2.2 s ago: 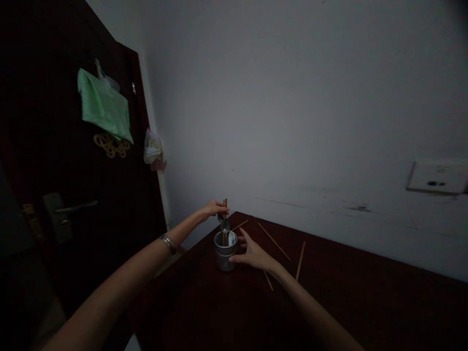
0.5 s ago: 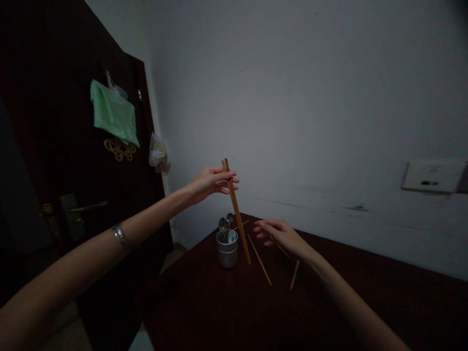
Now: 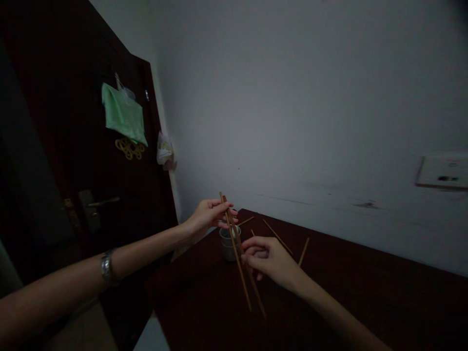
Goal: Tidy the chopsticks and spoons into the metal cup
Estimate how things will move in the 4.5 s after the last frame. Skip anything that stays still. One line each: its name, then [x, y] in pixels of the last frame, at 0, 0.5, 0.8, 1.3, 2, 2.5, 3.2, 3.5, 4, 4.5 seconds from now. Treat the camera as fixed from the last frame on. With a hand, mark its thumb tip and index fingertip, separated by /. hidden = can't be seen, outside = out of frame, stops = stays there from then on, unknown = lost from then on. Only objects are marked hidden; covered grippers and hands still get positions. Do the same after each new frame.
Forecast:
long wooden chopstick: [235, 252] [197, 285] [200, 288] [201, 286] [204, 282] stops
long wooden chopstick: [244, 255] [265, 297] [268, 305] [267, 304] stops
short metal spoon: [227, 224] [227, 224] [227, 224] [227, 224] [227, 224] [227, 224] [240, 193] [264, 208] [295, 231] hidden
left hand: [230, 203]/[232, 206] [212, 242]/[205, 251] [220, 253]/[209, 259] [221, 248]/[210, 258] [215, 209]/[214, 212] [224, 220]/[224, 224] [233, 178]/[235, 182] [259, 189]/[260, 193] [240, 202]/[239, 194] [237, 216]/[236, 218]
right hand: [243, 259]/[240, 252] [285, 306]/[277, 311] [283, 309]/[278, 317] [282, 311]/[274, 314] [276, 287]/[265, 280] [246, 235]/[244, 227] [260, 208]/[257, 205] [262, 207]/[260, 206] [294, 230]/[295, 233] unknown

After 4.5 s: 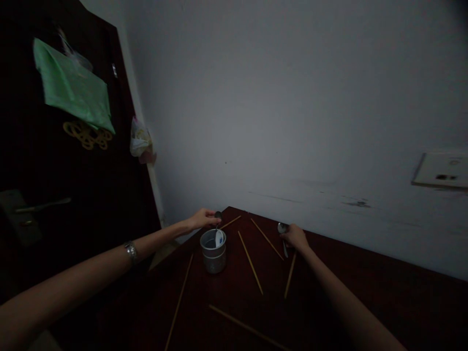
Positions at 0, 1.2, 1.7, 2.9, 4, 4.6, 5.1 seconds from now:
long metal spoon: [217, 226] [217, 205] [244, 211] [249, 295] [252, 300] stops
white ceramic spoon: [219, 239] [219, 239] [219, 239] [219, 239] [219, 240] [226, 201] [239, 215]
left hand: [222, 221]/[221, 222] [220, 194]/[221, 199] [247, 197]/[248, 202] unknown

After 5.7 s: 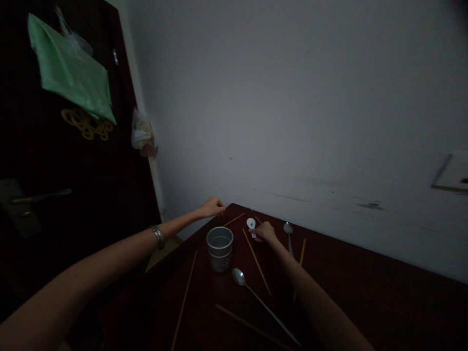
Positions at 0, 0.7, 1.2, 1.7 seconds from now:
left hand: [225, 209]/[224, 214] [220, 212]/[219, 218] [231, 187]/[233, 193] [373, 260]/[376, 259]
right hand: [249, 230]/[254, 233] [249, 228]/[254, 235] [267, 225]/[269, 237] [388, 290]/[383, 301]

